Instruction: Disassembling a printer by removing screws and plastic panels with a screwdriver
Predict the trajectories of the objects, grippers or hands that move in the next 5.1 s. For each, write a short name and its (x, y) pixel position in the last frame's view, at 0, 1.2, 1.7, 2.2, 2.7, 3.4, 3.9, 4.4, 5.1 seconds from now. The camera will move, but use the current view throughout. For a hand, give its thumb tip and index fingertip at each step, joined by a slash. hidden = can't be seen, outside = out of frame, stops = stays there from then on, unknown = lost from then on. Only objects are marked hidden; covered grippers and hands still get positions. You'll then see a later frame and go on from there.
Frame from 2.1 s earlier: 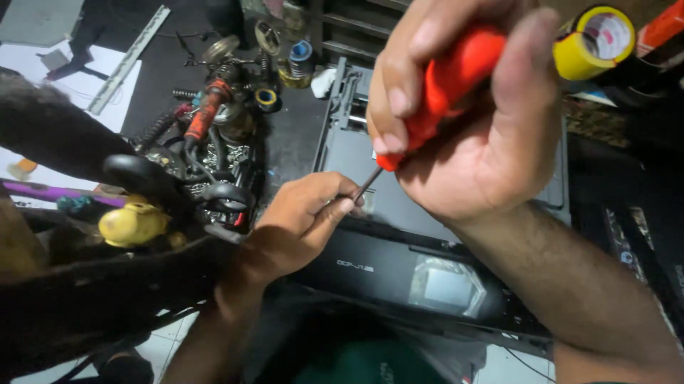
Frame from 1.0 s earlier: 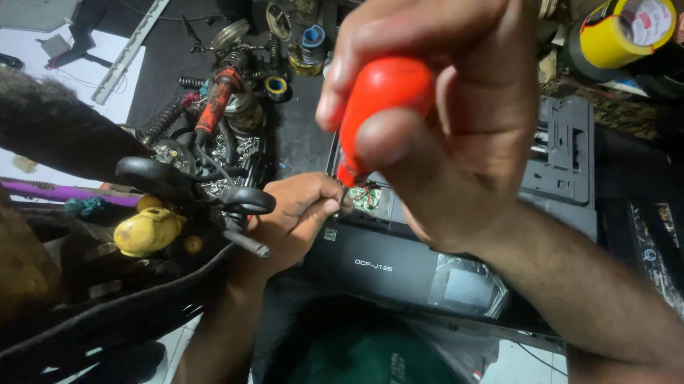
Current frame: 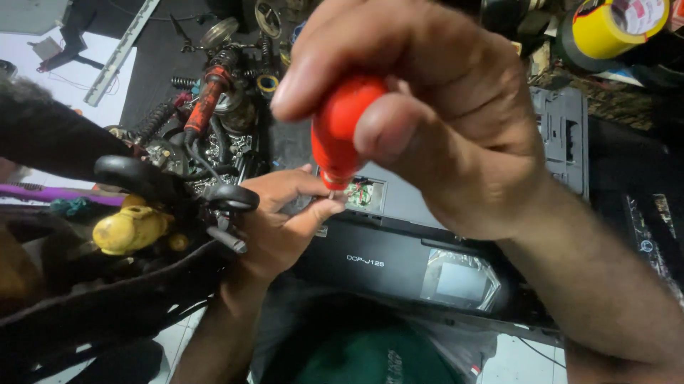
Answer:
red-handled screwdriver: (340, 133) (355, 125) (353, 103) (363, 107) (422, 153) (559, 184) outside outside (643, 350)
left hand: (341, 201)/(336, 193) (342, 202)/(347, 175) (343, 198)/(355, 179) (349, 216)/(336, 187) (354, 249)/(330, 205) (353, 230)/(325, 205) (298, 200)/(292, 210) (429, 200)/(436, 204) (429, 314)/(465, 218)

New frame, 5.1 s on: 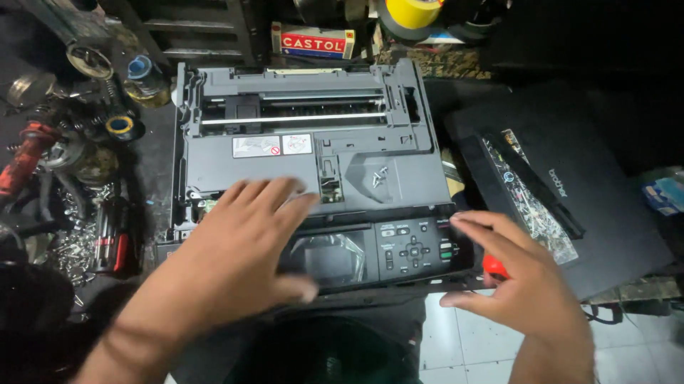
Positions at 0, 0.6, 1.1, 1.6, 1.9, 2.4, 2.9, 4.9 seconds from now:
red-handled screwdriver: (495, 267) (456, 256) (474, 214) (443, 196) (465, 206) (624, 305) (563, 304) hidden
black printer control panel: (318, 258) (313, 267) (311, 232) (295, 210) (297, 210) (295, 216) stops
left hand: (312, 297)/(316, 199) (267, 304)/(264, 229) (262, 286)/(261, 197) (249, 258)/(253, 171) (250, 258)/(251, 168) (236, 262)/(214, 195) (279, 295)/(337, 310) (271, 310)/(309, 319)
right hand: (444, 305)/(450, 220) (446, 276)/(442, 211) (459, 256)/(435, 181) (416, 250)/(414, 165) (424, 253)/(429, 167) outside/(680, 284) (583, 256)/(569, 243) unknown

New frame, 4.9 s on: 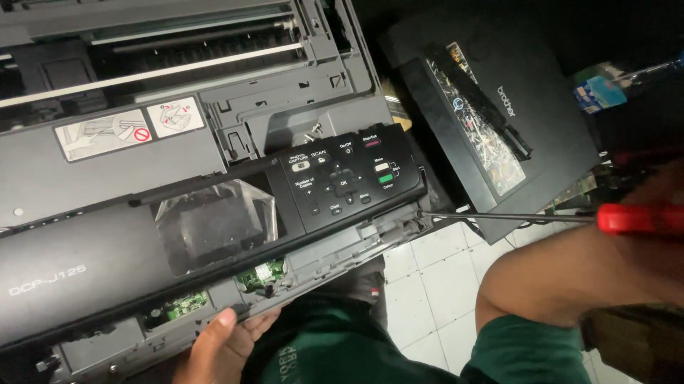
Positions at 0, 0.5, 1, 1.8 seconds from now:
red-handled screwdriver: hidden (567, 225) (554, 190) outside
left hand: (229, 306)/(276, 297) (231, 305)/(294, 306) (234, 307)/(279, 313) (509, 208)/(489, 193)

